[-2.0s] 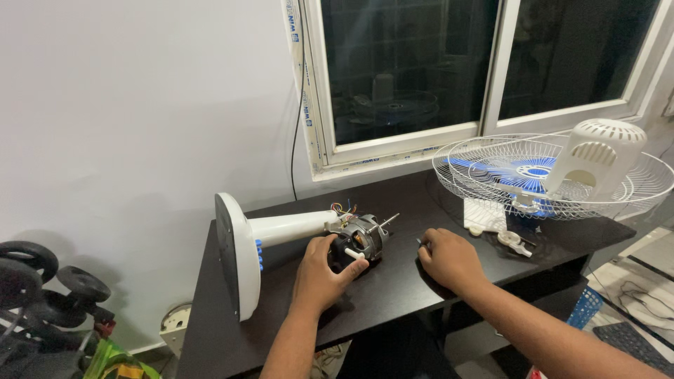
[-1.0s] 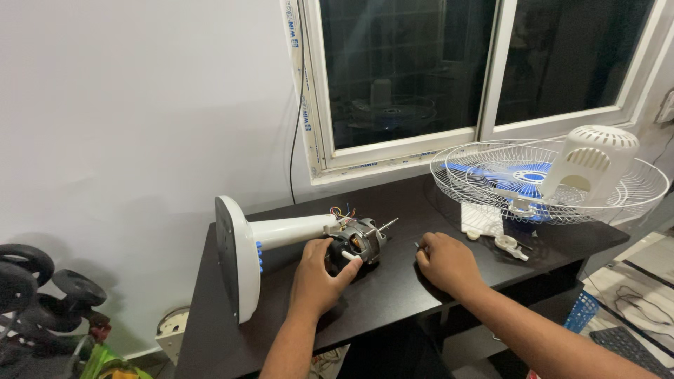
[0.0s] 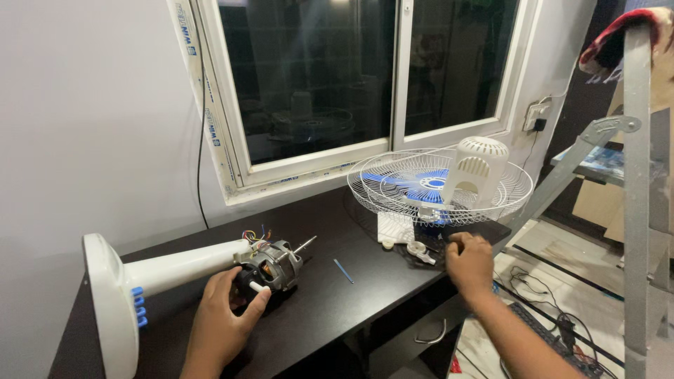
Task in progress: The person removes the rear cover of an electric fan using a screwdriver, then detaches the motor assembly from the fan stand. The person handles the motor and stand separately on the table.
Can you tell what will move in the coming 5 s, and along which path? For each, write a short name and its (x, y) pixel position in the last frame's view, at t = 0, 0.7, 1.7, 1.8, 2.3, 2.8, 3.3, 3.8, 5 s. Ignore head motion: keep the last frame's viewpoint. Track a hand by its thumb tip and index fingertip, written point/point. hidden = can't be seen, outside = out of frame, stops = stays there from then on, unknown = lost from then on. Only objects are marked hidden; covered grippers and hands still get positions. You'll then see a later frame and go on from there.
round white plastic gear: (417, 248) (417, 248) (413, 241) (411, 241) (402, 241) stops
small white plastic shaft piece: (425, 259) (425, 259) (425, 259) (425, 259) (425, 259) (425, 259) (425, 259) (402, 252) (383, 253)
right hand: (452, 240)/(453, 236) (429, 257)/(432, 238) (413, 252)/(420, 234) (411, 251)/(419, 232) (416, 252)/(422, 235) (421, 248)/(422, 245) (420, 254)/(413, 236) (408, 251)/(400, 241) (403, 256)/(404, 239)

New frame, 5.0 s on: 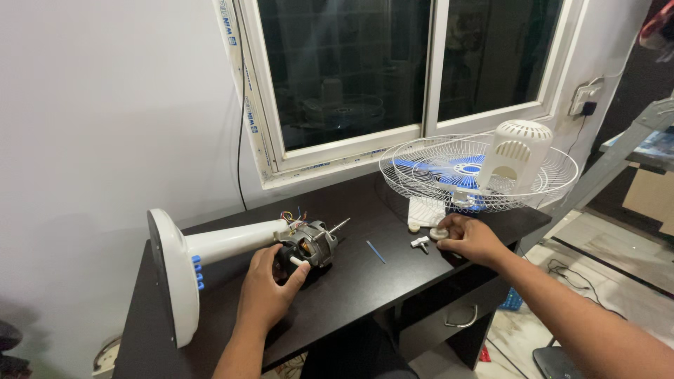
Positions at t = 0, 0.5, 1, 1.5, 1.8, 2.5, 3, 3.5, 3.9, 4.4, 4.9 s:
round white plastic gear: (438, 234) (436, 235) (445, 233) (440, 231) (436, 233) (447, 226) (448, 222) (452, 222) (452, 223) (450, 226) (445, 235)
right hand: (440, 246)/(442, 229) (437, 244)/(442, 235) (455, 233)/(449, 225) (442, 237)/(444, 234) (440, 237)/(441, 232) (452, 227)/(447, 225) (457, 223)/(449, 219) (461, 219)/(458, 224) (462, 217)/(459, 224) (455, 226)/(454, 227) (449, 241)/(450, 236)

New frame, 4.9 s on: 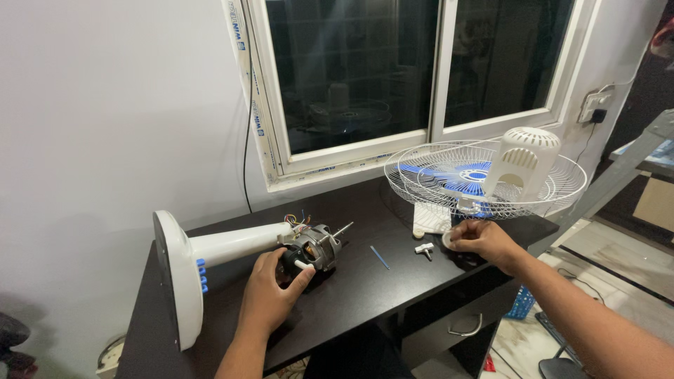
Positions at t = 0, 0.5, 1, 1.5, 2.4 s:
right hand: (453, 246)/(455, 241) (452, 245)/(447, 237) (451, 246)/(445, 229) (454, 240)/(446, 228) (451, 241)/(447, 235)

